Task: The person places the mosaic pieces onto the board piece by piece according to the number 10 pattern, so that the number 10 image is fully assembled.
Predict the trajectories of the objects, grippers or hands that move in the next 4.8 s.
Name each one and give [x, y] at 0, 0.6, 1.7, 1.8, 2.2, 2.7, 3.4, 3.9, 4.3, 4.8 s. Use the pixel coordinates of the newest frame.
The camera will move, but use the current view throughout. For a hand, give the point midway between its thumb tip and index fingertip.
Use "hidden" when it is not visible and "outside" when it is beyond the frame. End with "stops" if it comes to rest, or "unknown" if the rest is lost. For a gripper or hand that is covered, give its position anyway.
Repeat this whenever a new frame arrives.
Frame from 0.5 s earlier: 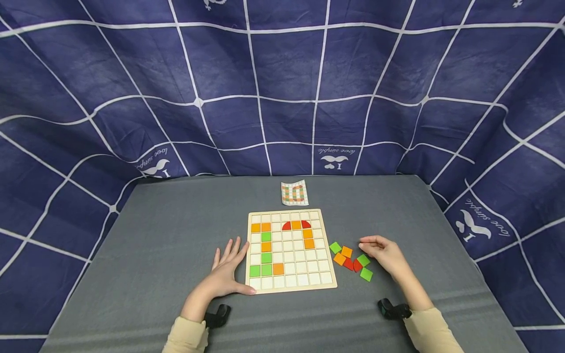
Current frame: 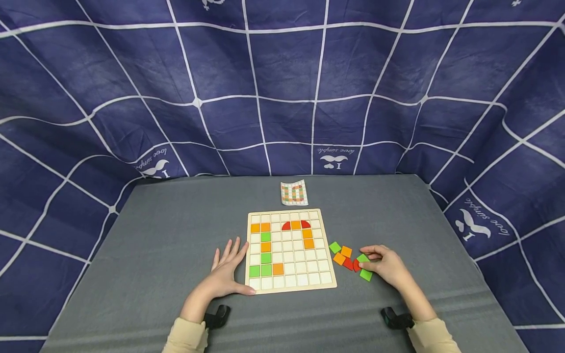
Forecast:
green square tile: [363, 259] [364, 259] [329, 254] [320, 253] [312, 253] stops
right hand: [360, 262] [362, 263] [329, 256] [321, 255] [309, 255] [308, 257] [332, 248] [356, 256] [355, 261] [353, 269]

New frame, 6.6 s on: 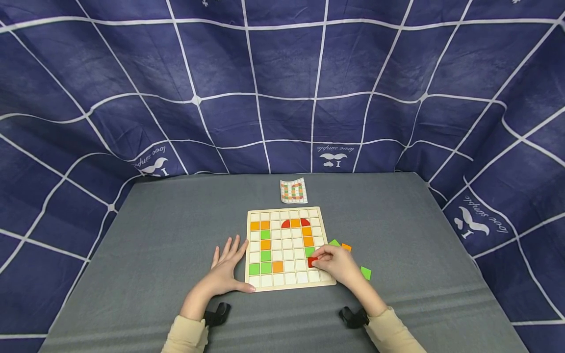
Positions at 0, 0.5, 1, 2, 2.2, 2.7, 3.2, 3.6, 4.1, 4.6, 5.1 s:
orange square tile: [347, 247] [347, 247] [347, 247] [347, 247] [346, 248] [345, 249] [343, 249] [336, 242] [309, 252] [300, 264] [300, 265]
right hand: [310, 265] [308, 266] [308, 266] [345, 247] [343, 251] [343, 254] [343, 252] [336, 242] [308, 252] [297, 265] [296, 268]

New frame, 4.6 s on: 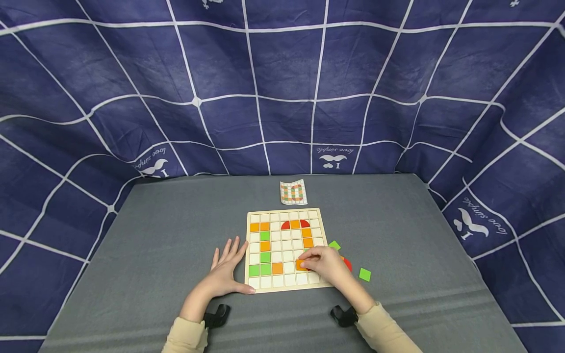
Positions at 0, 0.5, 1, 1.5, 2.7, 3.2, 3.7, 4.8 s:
red quarter-circle tile: [348, 264] [348, 264] [348, 264] [348, 264] [348, 261] [349, 261] [344, 253] [288, 263]
right hand: [296, 267] [296, 269] [307, 258] [336, 249] [342, 266] [344, 268] [337, 258] [284, 265]

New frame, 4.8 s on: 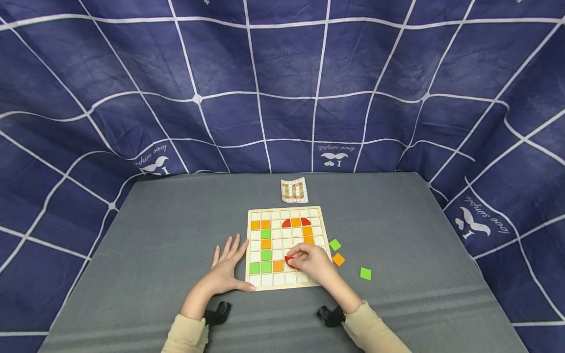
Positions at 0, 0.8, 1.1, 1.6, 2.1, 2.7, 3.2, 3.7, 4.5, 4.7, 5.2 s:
green square tile: [335, 245] [335, 245] [335, 245] [335, 245] [335, 245] [334, 243] [336, 244] [335, 243] [302, 239] [292, 246] [288, 252]
right hand: [285, 264] [284, 267] [284, 268] [306, 246] [334, 239] [333, 245] [332, 247] [333, 244] [299, 239] [289, 246] [285, 252]

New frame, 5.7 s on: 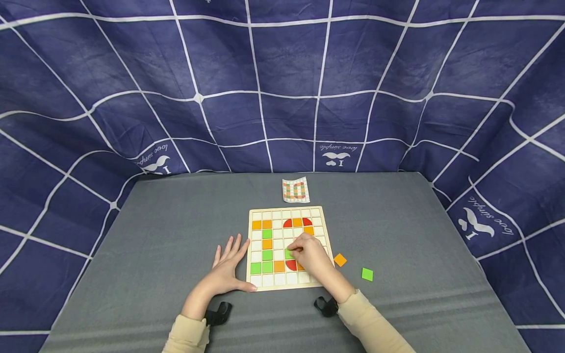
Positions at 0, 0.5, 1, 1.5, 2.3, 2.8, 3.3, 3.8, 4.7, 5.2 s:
orange square tile: [340, 260] [340, 260] [340, 260] [340, 260] [343, 259] [345, 258] [342, 251] [329, 240] [290, 241] [288, 243]
right hand: [286, 254] [300, 247] [330, 241] [338, 254] [341, 264] [345, 264] [342, 255] [327, 241] [287, 241] [285, 244]

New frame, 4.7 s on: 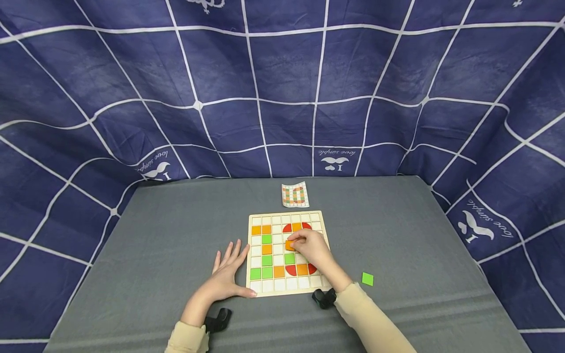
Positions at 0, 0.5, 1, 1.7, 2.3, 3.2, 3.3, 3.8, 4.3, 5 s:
green square tile: [367, 278] [367, 278] [367, 278] [367, 278] [367, 278] [367, 277] [365, 276] [355, 267] [336, 242] [303, 231]
right hand: [286, 246] [285, 248] [289, 245] [332, 241] [361, 259] [363, 283] [362, 282] [354, 269] [334, 244] [298, 231]

